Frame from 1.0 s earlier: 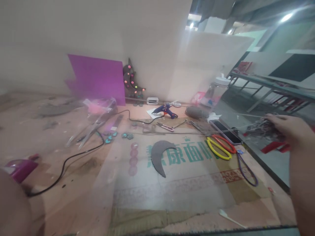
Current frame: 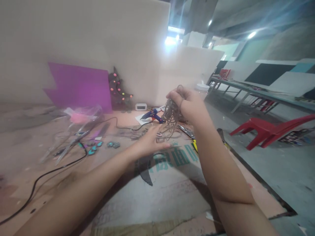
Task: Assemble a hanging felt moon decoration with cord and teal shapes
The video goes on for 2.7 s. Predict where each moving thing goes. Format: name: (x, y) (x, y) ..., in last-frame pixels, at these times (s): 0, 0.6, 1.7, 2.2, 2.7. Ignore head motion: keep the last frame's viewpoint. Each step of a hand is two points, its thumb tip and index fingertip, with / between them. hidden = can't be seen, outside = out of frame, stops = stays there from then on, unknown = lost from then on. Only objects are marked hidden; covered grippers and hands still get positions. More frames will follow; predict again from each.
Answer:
tangled bundle of grey cord: (171, 113) (186, 108) (213, 120) (206, 120) (148, 136)
left hand: (172, 144)/(166, 125) (164, 132)/(164, 139) unknown
right hand: (169, 93)/(169, 99) (188, 87)/(185, 92) (213, 106)/(212, 108) (204, 108)/(204, 111) (152, 142)/(149, 137)

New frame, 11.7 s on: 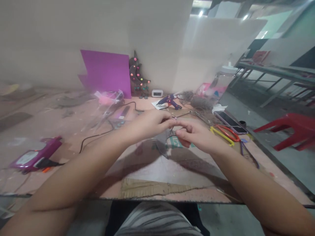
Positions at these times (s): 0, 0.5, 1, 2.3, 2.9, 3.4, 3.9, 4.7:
loose length of grey cord: (172, 130) (156, 129) (141, 128) hidden (209, 117) stops

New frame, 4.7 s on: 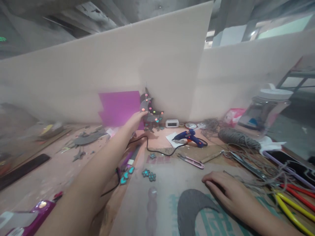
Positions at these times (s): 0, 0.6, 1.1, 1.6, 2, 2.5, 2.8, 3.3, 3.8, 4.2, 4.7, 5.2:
decorated felt moon with pink beads and teal shapes: (148, 109) (150, 110) (148, 110) (148, 108) (148, 108) (149, 104) (146, 98) (149, 106) (149, 108) (149, 109) (150, 106) (147, 105)
left hand: (149, 110)/(150, 113) (158, 114)/(163, 121) (145, 117)/(145, 118) (146, 105)/(148, 109) (148, 107)/(148, 108) (147, 95)/(147, 98) (142, 86)/(144, 89) (149, 98)/(149, 99) unknown

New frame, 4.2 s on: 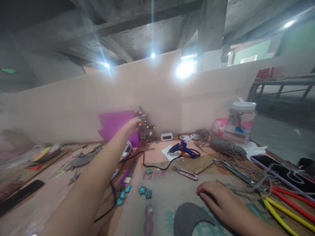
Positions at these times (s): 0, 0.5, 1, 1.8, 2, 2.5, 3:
decorated felt moon with pink beads and teal shapes: (143, 126) (144, 123) (141, 122) (149, 188) stops
plain grey felt crescent: hidden hidden hidden hidden hidden (153, 146) (156, 139)
left hand: (144, 116)/(145, 117) (143, 108)/(144, 110) (141, 102)/(141, 103) (161, 144)/(159, 142) (163, 135)/(161, 132) (160, 136)/(159, 135) (144, 128)/(145, 132)
right hand: (201, 193)/(199, 197) (201, 193)/(199, 197) (201, 193)/(198, 197) (200, 193)/(198, 196) (201, 193)/(198, 197) (201, 193)/(198, 197) (203, 186)/(199, 187)

